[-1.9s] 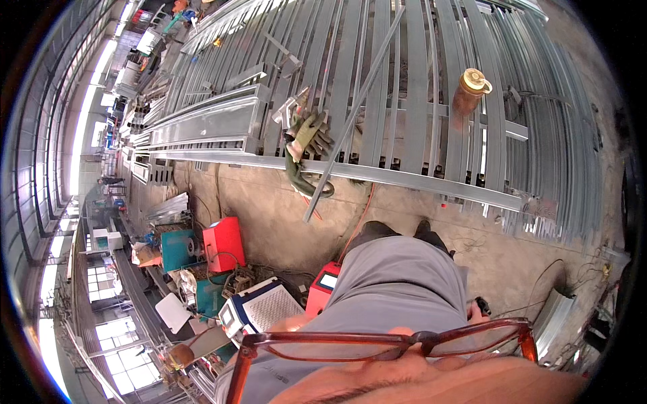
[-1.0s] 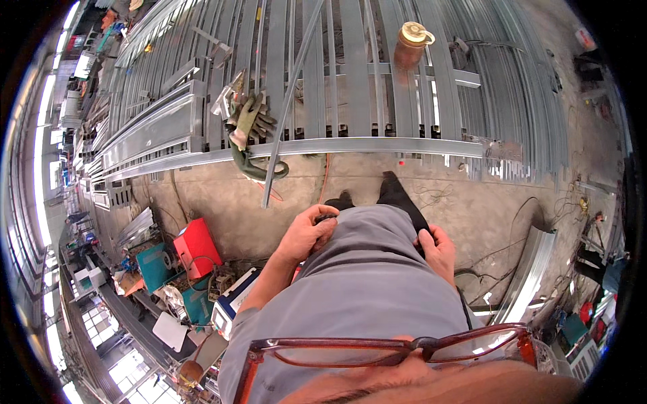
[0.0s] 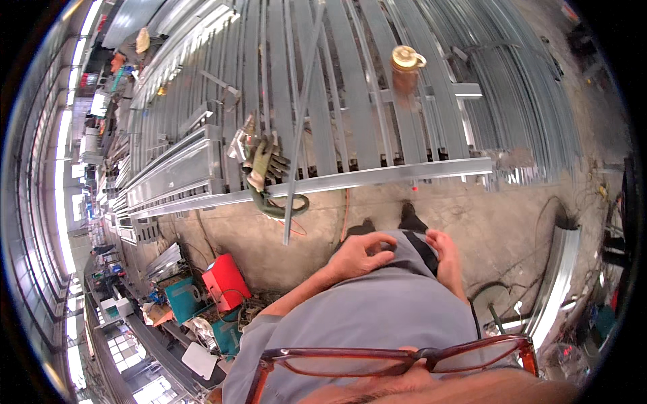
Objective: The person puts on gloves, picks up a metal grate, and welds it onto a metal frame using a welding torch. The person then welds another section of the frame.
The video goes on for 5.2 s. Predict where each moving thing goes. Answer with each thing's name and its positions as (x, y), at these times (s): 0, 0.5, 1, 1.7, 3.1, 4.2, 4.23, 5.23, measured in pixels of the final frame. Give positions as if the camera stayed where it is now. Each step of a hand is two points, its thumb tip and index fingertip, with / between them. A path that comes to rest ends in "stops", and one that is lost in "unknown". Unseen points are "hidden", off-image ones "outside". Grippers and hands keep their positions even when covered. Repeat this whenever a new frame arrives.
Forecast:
left hand: (389, 256)/(392, 245) (372, 240)/(370, 245) (352, 285)/(370, 269) (344, 297)/(365, 297) (343, 297)/(359, 303) (325, 256)/(331, 251) (326, 254)/(333, 252) (326, 262)/(331, 251)
right hand: (441, 237)/(432, 234) (436, 240)/(423, 260) (411, 247)/(389, 249) (371, 306)/(368, 304) (414, 309)/(420, 301) (404, 263)/(406, 259) (404, 261)/(406, 257) (409, 247)/(410, 241)

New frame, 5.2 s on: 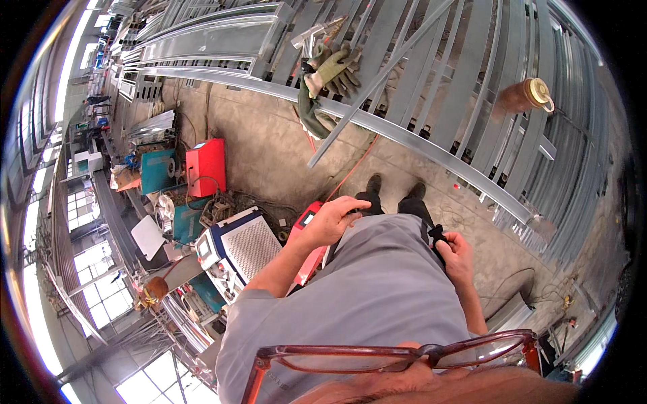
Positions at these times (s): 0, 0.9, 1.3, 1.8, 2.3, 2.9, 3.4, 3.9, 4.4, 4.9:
left hand: (357, 213)/(367, 204) (362, 216)/(364, 206) (376, 209)/(378, 205) (420, 236)/(420, 234) (418, 236)/(418, 234) (415, 239)/(415, 238) (432, 234)/(422, 231) (440, 230)/(426, 231) (329, 235)/(328, 239) (329, 273)/(328, 275)
right hand: (438, 241)/(440, 236) (446, 239)/(444, 235) (448, 253)/(443, 250) (447, 242)/(440, 240) (431, 247)/(428, 245) (427, 248)/(424, 247) (422, 249)/(424, 239) (419, 245)/(420, 235) (478, 248)/(479, 247) (430, 293)/(427, 292)

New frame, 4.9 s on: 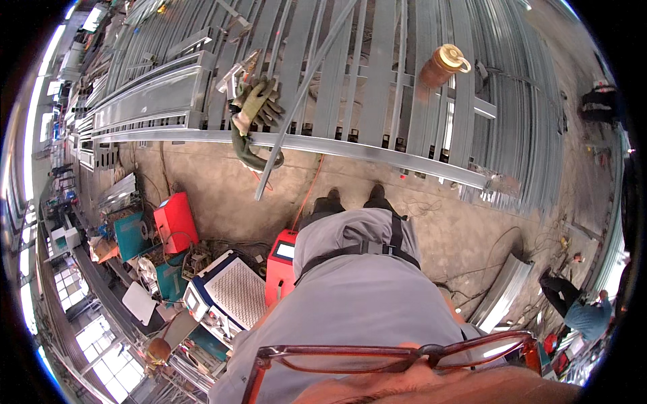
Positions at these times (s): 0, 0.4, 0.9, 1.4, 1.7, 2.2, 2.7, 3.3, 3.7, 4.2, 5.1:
left hand: (305, 293)/(305, 296) (312, 297)/(312, 298) (306, 303)/(306, 301) (284, 277)/(286, 274) (280, 291)/(280, 287) (269, 292)/(267, 293) (306, 256)/(300, 240) (313, 257)/(314, 239) (316, 254)/(311, 239) (316, 251)/(308, 242) (285, 267)/(287, 257)
right hand: (409, 285)/(406, 285) (416, 277)/(415, 277) (423, 278)/(425, 279) (359, 232)/(361, 230) (344, 239)/(342, 231) (359, 252)/(361, 246) (361, 256)/(362, 251) (360, 247)/(360, 242) (355, 243)/(351, 239) (351, 247)/(350, 241) (334, 246)/(328, 240)

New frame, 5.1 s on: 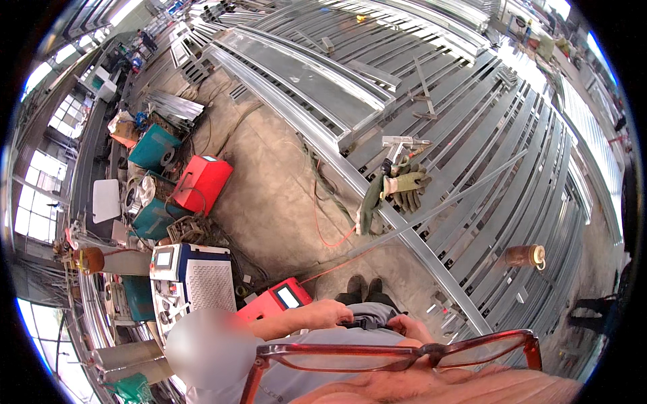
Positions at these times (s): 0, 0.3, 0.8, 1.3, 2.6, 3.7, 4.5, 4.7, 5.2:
green work glove: (405, 183) (405, 183) (405, 183) (405, 183) hidden (389, 189) (367, 173) (336, 163) (315, 170)
left hand: (344, 329)/(348, 321) (344, 317)/(346, 311) (350, 299)/(347, 299) (334, 248)/(333, 246) (351, 348)/(356, 338) (311, 364)/(319, 366) (319, 158)/(343, 175) (316, 158)/(335, 164) (298, 172)/(302, 172)
right hand: (391, 336)/(389, 328) (389, 324)/(387, 314) (408, 255)/(409, 257) (377, 193)/(391, 201) (353, 297)/(353, 293) (413, 195)/(405, 193) (389, 205)/(386, 192) (346, 202)/(347, 198) (332, 194)/(334, 186)

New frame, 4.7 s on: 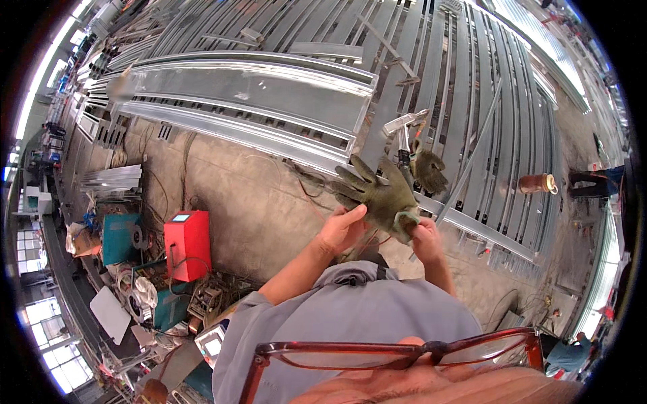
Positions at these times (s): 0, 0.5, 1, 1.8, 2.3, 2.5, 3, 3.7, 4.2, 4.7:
green work glove: (382, 199) (359, 215) (337, 259) (319, 236) (334, 217) (329, 219) (320, 217) (321, 227) (322, 240) (313, 227)
left hand: (360, 205)/(376, 197) (331, 219)/(328, 212) (332, 256)/(321, 245) (328, 232)/(328, 233) (343, 244)/(339, 239) (341, 239)/(335, 236) (342, 236)/(332, 234) (337, 240)/(322, 241) (349, 265)/(340, 264) (344, 265)/(332, 266)
right hand: (404, 228)/(400, 222) (387, 228)/(384, 218) (344, 244)/(344, 239) (331, 245)/(329, 240) (352, 221)/(348, 216) (348, 223)/(342, 219) (332, 210)/(327, 214) (331, 242)/(336, 238) (329, 249)/(322, 247) (314, 231)/(301, 221)

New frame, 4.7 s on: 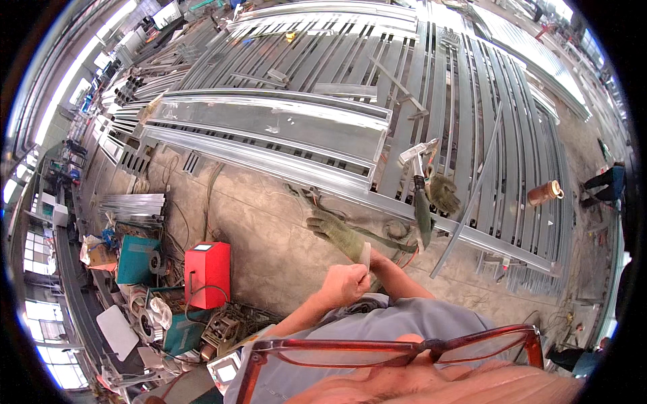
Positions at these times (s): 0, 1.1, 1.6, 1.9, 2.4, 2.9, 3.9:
green work glove: (342, 236) (348, 233) (334, 235) (337, 233) (435, 186) (426, 193) (285, 243)
green work glove: (443, 193) (443, 193) (443, 193) (443, 193) (425, 176) (412, 206) (250, 239)
left hand: (369, 276)/(358, 278) (370, 274)/(361, 274) (361, 272)/(352, 272) (363, 269)/(354, 269) (333, 271)/(326, 275) (356, 234)/(355, 222) (237, 226)/(255, 226)
right hand: (342, 243)/(329, 236) (333, 217)/(320, 208) (319, 216)/(306, 218) (326, 210)/(315, 215) (423, 168)/(432, 173) (413, 176)/(414, 175) (264, 243)/(272, 242)

